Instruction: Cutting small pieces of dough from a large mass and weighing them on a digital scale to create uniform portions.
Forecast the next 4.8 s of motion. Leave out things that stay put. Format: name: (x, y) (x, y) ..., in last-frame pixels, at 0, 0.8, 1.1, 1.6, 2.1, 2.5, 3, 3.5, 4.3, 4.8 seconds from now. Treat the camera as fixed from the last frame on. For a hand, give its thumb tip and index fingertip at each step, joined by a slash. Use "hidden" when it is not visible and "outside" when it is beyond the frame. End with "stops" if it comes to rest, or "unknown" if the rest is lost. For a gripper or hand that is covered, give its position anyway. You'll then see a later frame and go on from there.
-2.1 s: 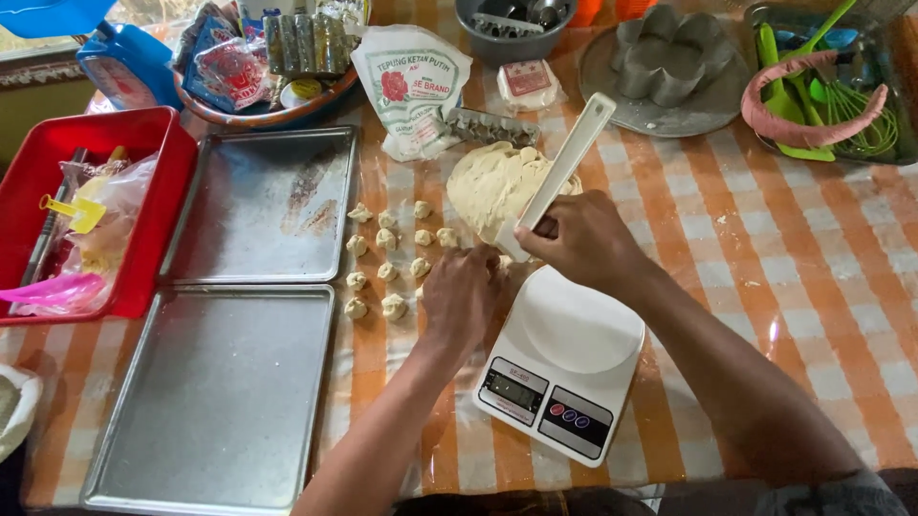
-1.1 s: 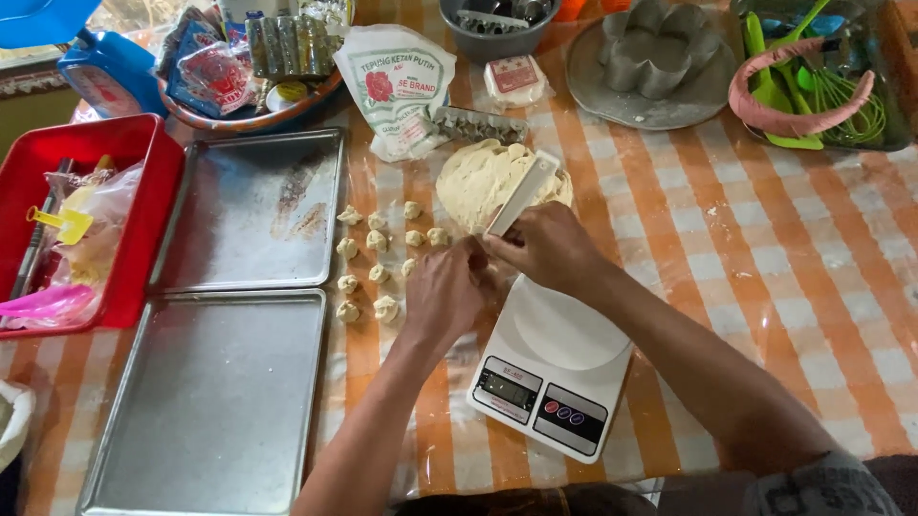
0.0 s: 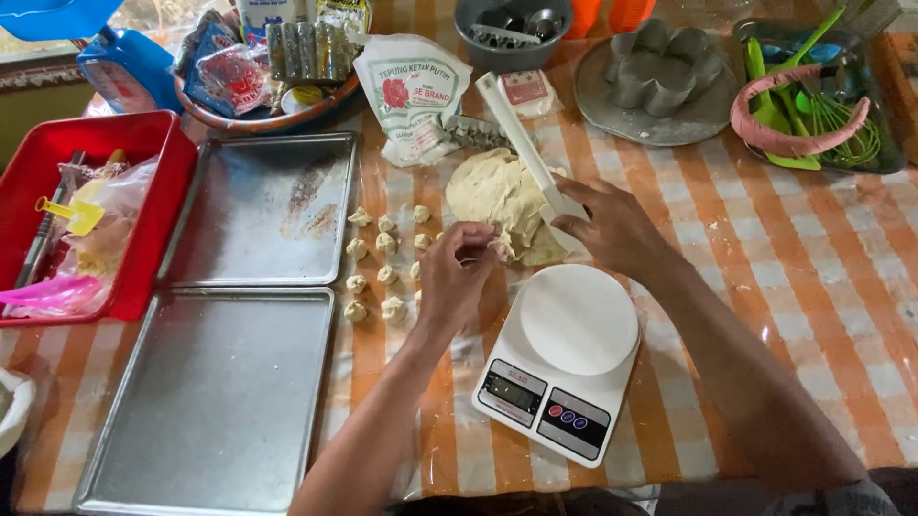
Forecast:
white plastic spatula: (534, 165) (519, 189) stops
small dough piece: (503, 247) (560, 278) (573, 308) (575, 307) (575, 307) (575, 307) (575, 307) (575, 307) (551, 270) hidden
left hand: (498, 246)/(492, 230) (495, 247)/(498, 238) (495, 251)/(503, 244) (506, 264)/(510, 261) (504, 262)/(510, 261) (506, 265)/(509, 264) (505, 264)/(509, 262) (506, 265)/(510, 261) (545, 272)/(535, 251) (440, 260)/(448, 241)
right hand: (552, 212)/(553, 177) (560, 289)/(549, 280) (584, 309)/(563, 297) (594, 244)/(596, 246) (592, 253)/(591, 249) (593, 255)/(592, 251) (594, 254)/(591, 249) (596, 257)/(592, 250) (561, 279)/(556, 277) (558, 240)/(552, 231)

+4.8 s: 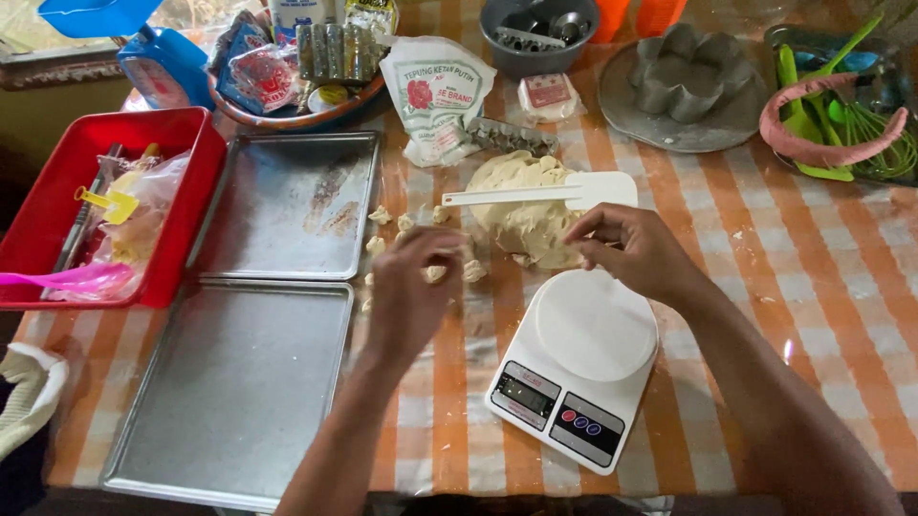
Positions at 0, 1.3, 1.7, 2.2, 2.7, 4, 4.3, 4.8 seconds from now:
white plastic spatula: (541, 193) (575, 142) (642, 121) (612, 147) (582, 183) (587, 178) (596, 173) (560, 201)
left hand: (457, 261)/(466, 243) (445, 194)/(445, 199) (566, 239)/(529, 261) (536, 256)/(523, 262) (523, 267)/(517, 285) (527, 265)/(511, 279) (527, 282)/(511, 278) (537, 273)/(521, 281)
right hand: (577, 245)/(570, 236) (585, 186)/(594, 169) (611, 160)/(619, 142) (579, 186)/(589, 188) (551, 221)/(558, 226) (561, 214)/(562, 217) (568, 212)/(565, 207) (533, 241)/(547, 245)

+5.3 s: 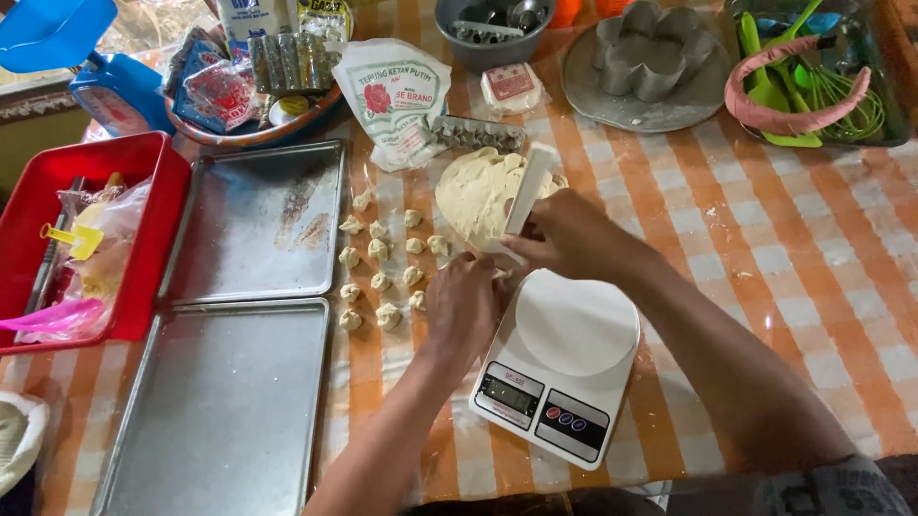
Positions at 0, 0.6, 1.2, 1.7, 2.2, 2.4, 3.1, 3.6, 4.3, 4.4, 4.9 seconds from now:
white plastic spatula: (521, 205) (551, 163) (518, 183) (518, 186) (518, 186) (518, 186) (518, 186) (518, 186) (518, 186) (518, 186) (526, 180)
small dough piece: hidden hidden (501, 245) (505, 236) (510, 225) (515, 201) (518, 206) (515, 231) (568, 303) stops
left hand: (508, 283)/(498, 283) (491, 280)/(488, 275) (500, 251)/(486, 247) (490, 238)/(492, 260) (499, 254)/(508, 240) (502, 257)/(502, 255) (507, 274)/(492, 269) (523, 255)/(505, 224) (506, 267)/(496, 262) stops
right hand: (506, 243)/(515, 246) (524, 208)/(537, 216) (525, 203)/(526, 184) (518, 231)/(506, 207) (512, 229)/(507, 221) (522, 205)/(513, 199) (514, 213)/(507, 184) (526, 234)/(516, 222) (587, 296)/(560, 270) (581, 258)/(583, 253) (568, 234)/(579, 213)

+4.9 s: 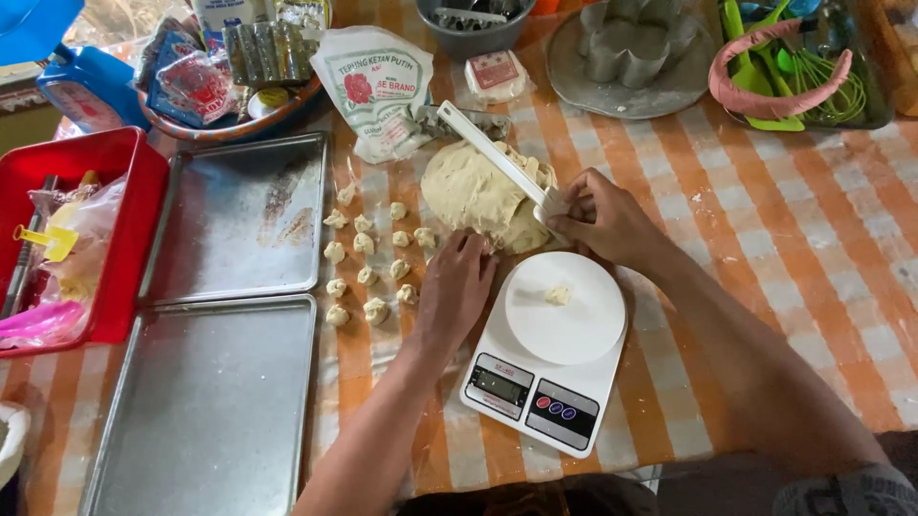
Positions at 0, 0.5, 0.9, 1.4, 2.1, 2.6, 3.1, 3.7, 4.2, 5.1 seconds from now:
white plastic spatula: (511, 169) (518, 179) (577, 113) (576, 115) (550, 130) (554, 137) (533, 155) (528, 157) (532, 151) (594, 144)
small dough piece: (558, 295) (558, 295) (558, 295) (558, 295) (543, 264) (380, 181) hidden hidden hidden (374, 192)
left hand: (493, 258)/(482, 257) (492, 257)/(483, 256) (519, 248)/(475, 241) (521, 260)/(509, 263) (543, 275)/(538, 266) (375, 186)/(373, 180) (385, 187)/(382, 186) (378, 185)/(374, 185) (423, 178)/(422, 183) (489, 263)/(482, 261)
right hand: (555, 223)/(566, 202) (558, 201)/(560, 200) (571, 178)/(577, 187) (577, 184)/(578, 190) (558, 206)/(565, 210) (554, 205)/(560, 209) (546, 220)/(553, 218) (541, 220)/(548, 220) (543, 216)/(552, 212) (536, 206)/(543, 214)

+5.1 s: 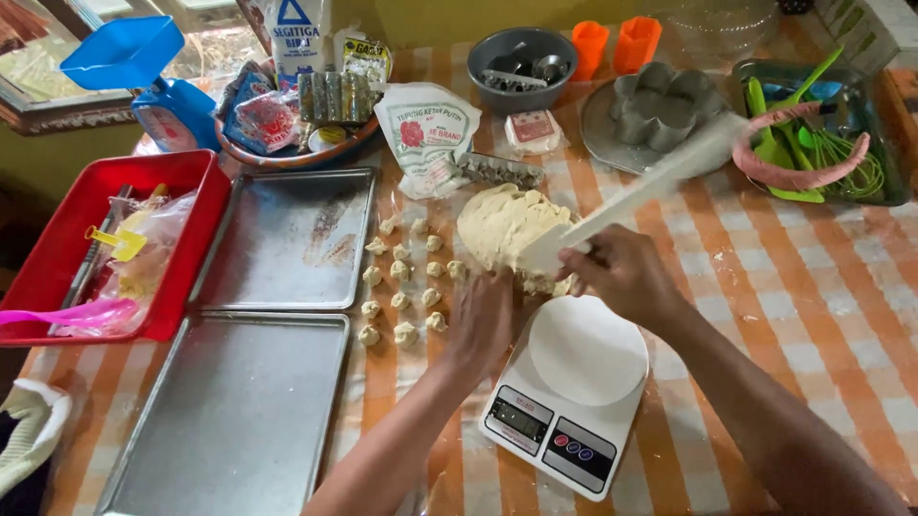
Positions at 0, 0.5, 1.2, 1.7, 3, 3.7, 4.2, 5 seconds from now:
white plastic spatula: (624, 202) (537, 201) (543, 233) (575, 195) (540, 196) (521, 210) stops
small dough piece: hidden hidden hidden (509, 279) (503, 278) (514, 274) (571, 314) (567, 334)
left hand: (516, 301)/(510, 299) (513, 302)/(511, 295) (500, 315)/(506, 304) (507, 286)/(505, 290) (512, 282)/(505, 272) (521, 283)/(513, 251) (508, 294)/(503, 277) (509, 305)/(515, 292)
right hand: (566, 252)/(572, 260) (528, 270)/(541, 262) (506, 287)/(542, 292) (528, 262)/(555, 266) (547, 264)/(547, 242) (509, 281)/(519, 256) (579, 320)/(567, 309) (532, 270)/(557, 275)

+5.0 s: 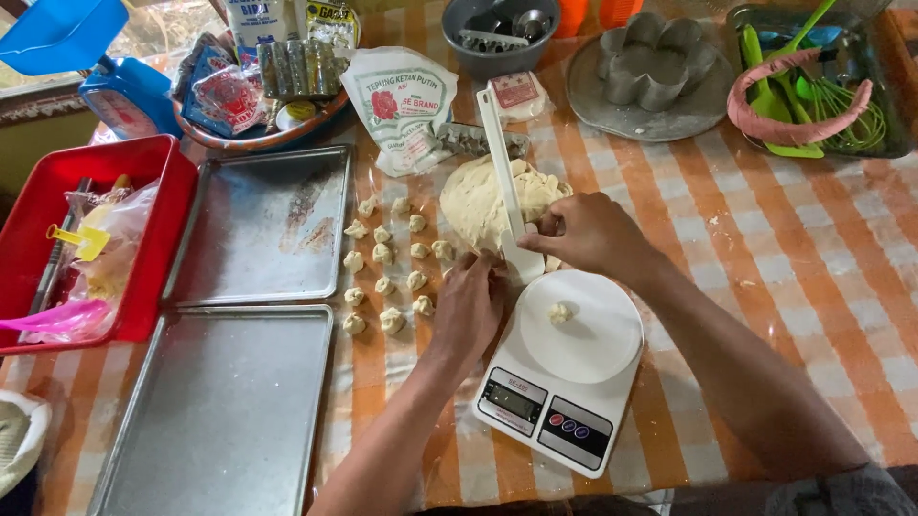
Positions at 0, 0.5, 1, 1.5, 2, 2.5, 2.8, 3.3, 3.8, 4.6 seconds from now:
white plastic spatula: (508, 186) (501, 180) (533, 152) (548, 141) (546, 141) (547, 139) (537, 149) (534, 160) (533, 162) (526, 170)
small dough piece: (561, 311) (561, 311) (561, 311) (561, 311) (561, 311) (561, 311) (561, 311) (561, 311) (557, 311) (542, 289)
left hand: (498, 284)/(503, 270) (496, 280)/(498, 270) (499, 280)/(498, 273) (499, 278)/(497, 273) (496, 274)/(492, 272) (505, 268)/(495, 272) (497, 267)/(498, 270) (542, 282)/(528, 280) (570, 321)/(554, 304) (549, 298)/(550, 285)
right hand: (520, 247)/(546, 250) (534, 226)/(551, 227) (545, 217)/(551, 222) (544, 213)/(546, 217) (539, 217)/(544, 218) (541, 214)/(547, 216) (539, 220)/(545, 221) (539, 223)/(545, 224) (537, 226)/(542, 225) (538, 237)/(546, 234)

